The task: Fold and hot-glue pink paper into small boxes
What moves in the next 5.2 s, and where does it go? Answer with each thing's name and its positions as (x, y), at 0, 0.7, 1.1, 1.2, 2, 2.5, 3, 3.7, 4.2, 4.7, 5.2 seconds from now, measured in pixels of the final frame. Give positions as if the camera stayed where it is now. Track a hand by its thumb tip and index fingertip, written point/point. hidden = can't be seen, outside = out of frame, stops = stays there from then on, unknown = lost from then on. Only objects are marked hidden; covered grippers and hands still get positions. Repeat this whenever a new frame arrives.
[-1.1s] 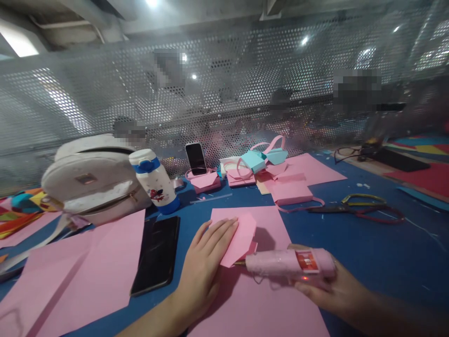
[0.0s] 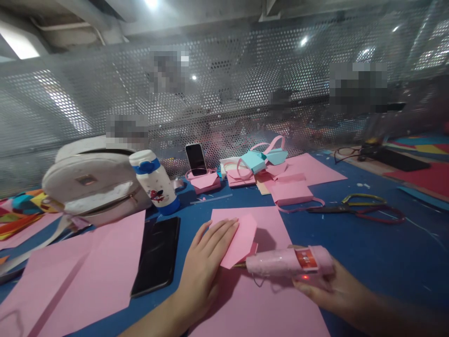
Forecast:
pink hot glue gun: (290, 263) (294, 261) (297, 259) (299, 259) (302, 254) (304, 251) (305, 248) (305, 242) stops
pink paper box with open flap: (236, 241) (233, 240) (232, 240) (232, 239) (229, 238) stops
left hand: (223, 259)/(240, 227) (222, 259)/(237, 228) (221, 258)/(236, 227) (220, 258)/(235, 227) (220, 255)/(232, 225) (218, 253)/(230, 224) stops
right hand: (291, 289)/(270, 257) (291, 283)/(269, 262) (292, 282)/(275, 267) (293, 277)/(275, 268) (295, 275)/(277, 265) unknown

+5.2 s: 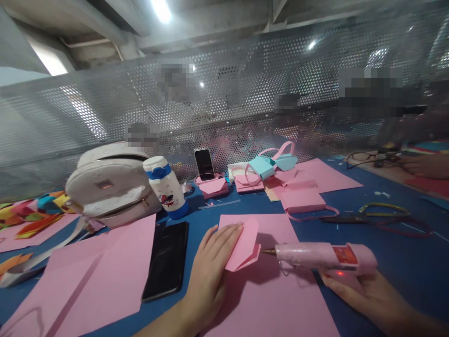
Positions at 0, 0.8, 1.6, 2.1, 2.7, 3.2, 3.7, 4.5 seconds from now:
pink hot glue gun: (326, 257) (323, 251) (326, 256) (319, 239) (386, 241) (406, 263) (437, 283) (437, 283)
pink paper box with open flap: (241, 244) (238, 244) (238, 243) (234, 242) (228, 242) (230, 244) (229, 256) outside
left hand: (229, 261)/(244, 232) (228, 261)/(241, 232) (230, 262)/(241, 231) (222, 255)/(237, 231) (219, 244)/(229, 225) (220, 246)/(229, 225) (222, 257)/(234, 232) (244, 302)/(254, 285)
right hand: (316, 272)/(304, 264) (314, 266)/(304, 256) (318, 274)/(308, 265) (315, 258)/(310, 261) (388, 261)/(384, 266) (419, 283)/(414, 288) unknown

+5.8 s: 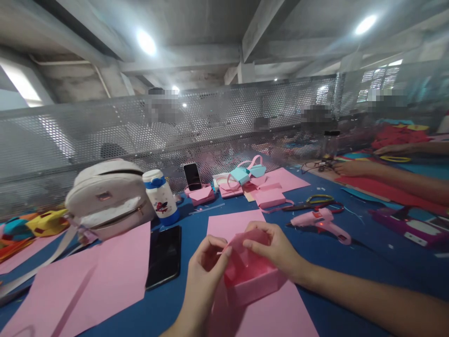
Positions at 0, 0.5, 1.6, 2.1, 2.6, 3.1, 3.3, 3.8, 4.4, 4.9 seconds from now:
left hand: (236, 245)/(229, 254) (234, 246)/(227, 251) (233, 246)/(227, 249) (234, 246)/(228, 250) (235, 247)/(229, 250) (235, 249)/(229, 252) (234, 248)/(229, 253) (236, 250)/(232, 255) (240, 251)/(236, 257) (242, 252)/(236, 256)
right hand: (242, 242)/(247, 243) (243, 236)/(250, 238) (242, 239)/(248, 241) (241, 242)/(248, 246) (241, 246)/(247, 250) (241, 248)/(248, 251) (240, 250)/(249, 252) (240, 253)/(247, 254) (240, 254)/(246, 257) (241, 249)/(247, 252)

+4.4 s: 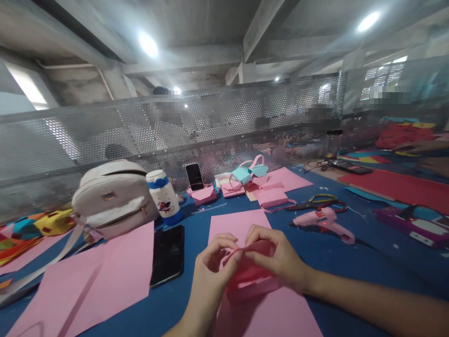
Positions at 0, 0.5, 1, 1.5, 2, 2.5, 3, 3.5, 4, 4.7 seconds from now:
pink paper box with open flap: (250, 271) (252, 270) (256, 267) (255, 262) (253, 262) (248, 260) (243, 264) stops
left hand: (243, 250)/(239, 255) (245, 250)/(240, 254) (243, 247)/(237, 253) (239, 243)/(233, 251) (236, 241)/(231, 248) (237, 238)/(231, 245) (234, 240)/(229, 247) (238, 244)/(235, 252) stops
right hand: (244, 253)/(249, 255) (244, 248)/(250, 251) (247, 239)/(254, 243) (249, 230)/(256, 236) (249, 230)/(253, 233) (245, 238)/(252, 238) (244, 244)/(247, 244) (243, 249)/(245, 249) (244, 250)/(245, 251) (243, 251)/(251, 255)

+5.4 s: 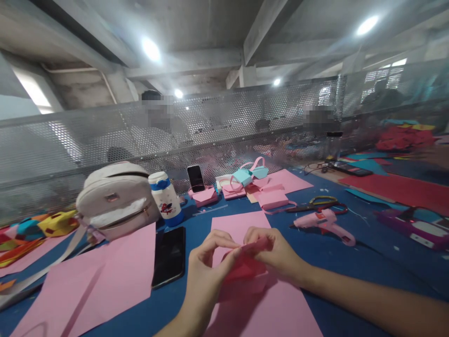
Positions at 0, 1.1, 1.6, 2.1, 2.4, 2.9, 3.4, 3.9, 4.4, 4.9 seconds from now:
left hand: (243, 246)/(239, 253) (235, 240)/(233, 247) (235, 242)/(233, 249) (238, 244)/(236, 251) (241, 248)/(240, 254) (243, 252)/(244, 257) (247, 256)/(247, 264) (248, 256)/(248, 265) (244, 250)/(245, 255) (238, 244)/(237, 250)
right hand: (243, 253)/(252, 256) (244, 247)/(246, 246) (245, 247)/(246, 246) (245, 248)/(250, 252) (244, 252)/(252, 256) (244, 256)/(248, 259) (244, 260)/(248, 263) (243, 261)/(250, 265) (245, 256)/(248, 258) (245, 248)/(249, 251)

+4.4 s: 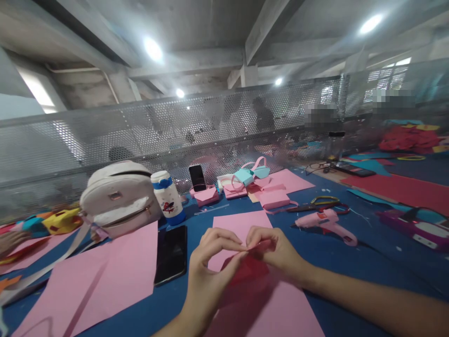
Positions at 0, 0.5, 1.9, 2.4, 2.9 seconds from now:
left hand: (246, 248)/(247, 253) (240, 242)/(240, 249) (233, 236)/(235, 243) (235, 238)/(238, 242) (230, 234)/(229, 244)
right hand: (247, 254)/(249, 256) (246, 246)/(251, 250) (249, 244)/(251, 246) stops

